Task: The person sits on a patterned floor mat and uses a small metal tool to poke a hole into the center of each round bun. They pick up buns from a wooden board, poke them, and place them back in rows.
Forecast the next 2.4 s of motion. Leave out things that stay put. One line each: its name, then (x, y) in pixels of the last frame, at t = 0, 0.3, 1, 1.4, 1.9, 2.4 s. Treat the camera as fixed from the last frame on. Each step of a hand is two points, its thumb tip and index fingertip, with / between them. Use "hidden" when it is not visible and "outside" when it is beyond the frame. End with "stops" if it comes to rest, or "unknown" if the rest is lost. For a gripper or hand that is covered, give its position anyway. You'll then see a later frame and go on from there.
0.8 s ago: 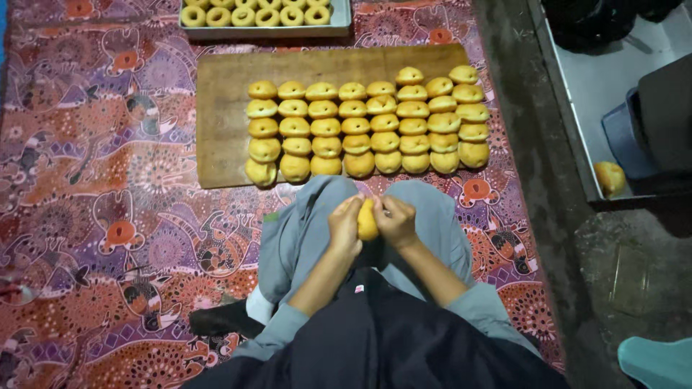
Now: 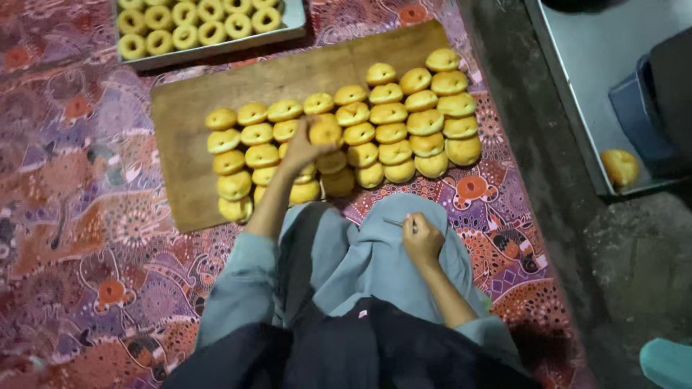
round golden bun: (325, 132) (346, 66) (431, 13) (436, 15) (432, 32) (432, 32)
small thin metal tool: (413, 225) (398, 208) (398, 192) (402, 187) (408, 216) hidden
left hand: (335, 145)/(316, 118) (353, 74)/(342, 53) (436, 22)/outside (432, 25)/(425, 4) (327, 236)/(316, 216) (338, 259)/(325, 235)
right hand: (409, 217)/(411, 221) (409, 204)/(410, 208) (411, 188)/(413, 193) (414, 183)/(416, 189) (404, 207)/(405, 211) (482, 209)/(479, 211)

